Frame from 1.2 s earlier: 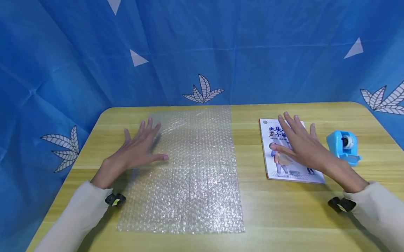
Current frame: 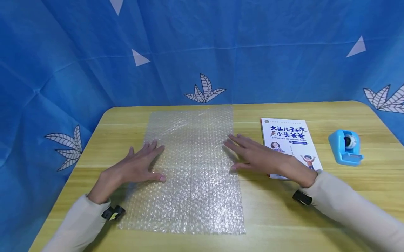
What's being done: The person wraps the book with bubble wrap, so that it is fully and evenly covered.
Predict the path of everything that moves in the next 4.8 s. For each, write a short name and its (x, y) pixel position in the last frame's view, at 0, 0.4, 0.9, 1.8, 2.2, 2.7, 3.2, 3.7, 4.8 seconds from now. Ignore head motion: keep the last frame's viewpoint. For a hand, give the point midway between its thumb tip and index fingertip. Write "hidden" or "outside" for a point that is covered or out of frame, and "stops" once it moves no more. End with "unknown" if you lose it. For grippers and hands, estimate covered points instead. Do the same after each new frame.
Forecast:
left hand: (167, 160) (167, 162) (168, 162) (169, 163) (167, 163) (165, 162) (164, 160) (161, 157) (183, 153)
right hand: (228, 154) (227, 158) (228, 160) (227, 163) (227, 167) (226, 173) (226, 177) (224, 181) (247, 167)

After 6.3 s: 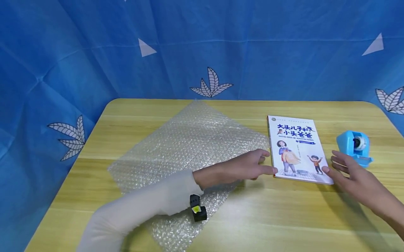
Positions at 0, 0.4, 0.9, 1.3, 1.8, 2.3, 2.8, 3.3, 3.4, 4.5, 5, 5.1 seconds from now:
white illustrated children's book: (299, 148) (299, 148) (299, 148) (299, 150) (299, 148) (301, 152) (283, 156) (257, 152) (254, 152) (214, 154) (199, 158) (196, 159)
left hand: (273, 161) (273, 155) (276, 154) (282, 156) (282, 154) (278, 154) (253, 151) (231, 147) (228, 147) (191, 152) (175, 156) (173, 156)
right hand: (328, 157) (329, 156) (329, 158) (328, 161) (324, 162) (317, 157) (304, 153) (281, 149) (278, 150) (240, 154) (225, 157) (222, 158)

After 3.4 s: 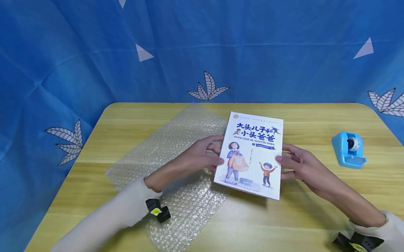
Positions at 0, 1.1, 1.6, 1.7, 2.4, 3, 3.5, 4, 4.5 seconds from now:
clear bubble wrap sheet: (188, 169) (188, 169) (188, 169) (188, 169) (188, 169) (188, 169) (188, 167) (191, 168) (208, 169)
white illustrated children's book: (251, 153) (212, 156) (196, 161) (194, 161) (186, 163) (185, 166) (185, 166) (189, 167) (206, 169)
left hand: (225, 149) (188, 154) (173, 158) (171, 159) (164, 161) (165, 165) (166, 163) (170, 165) (187, 167)
right hand: (274, 151) (237, 156) (222, 159) (220, 160) (210, 162) (212, 161) (211, 160) (213, 164) (230, 166)

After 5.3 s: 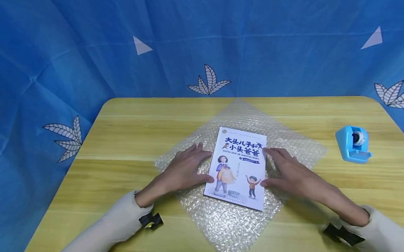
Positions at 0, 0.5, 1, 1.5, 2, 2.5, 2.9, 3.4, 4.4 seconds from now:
left hand: (213, 166) (216, 169) (216, 171) (219, 183) (222, 220) (224, 220) (227, 200) (227, 179) (234, 179)
right hand: (261, 164) (263, 161) (266, 160) (267, 161) (262, 172) unknown

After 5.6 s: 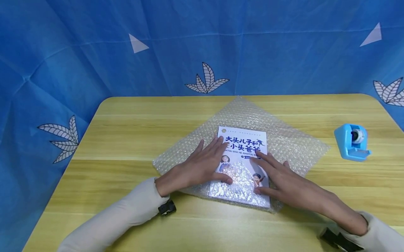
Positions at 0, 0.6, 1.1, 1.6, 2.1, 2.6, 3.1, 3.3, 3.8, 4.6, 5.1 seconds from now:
right hand: (251, 172) (252, 171) (253, 168) (255, 162) (254, 144) (250, 124) (249, 116) (249, 113) (248, 109) (250, 99) (246, 109)

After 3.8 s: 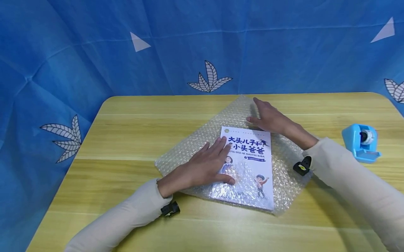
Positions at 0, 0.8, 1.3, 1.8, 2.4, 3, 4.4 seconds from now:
right hand: (251, 108) (254, 98) (249, 108) (248, 133) (247, 150) (245, 160) (244, 164)

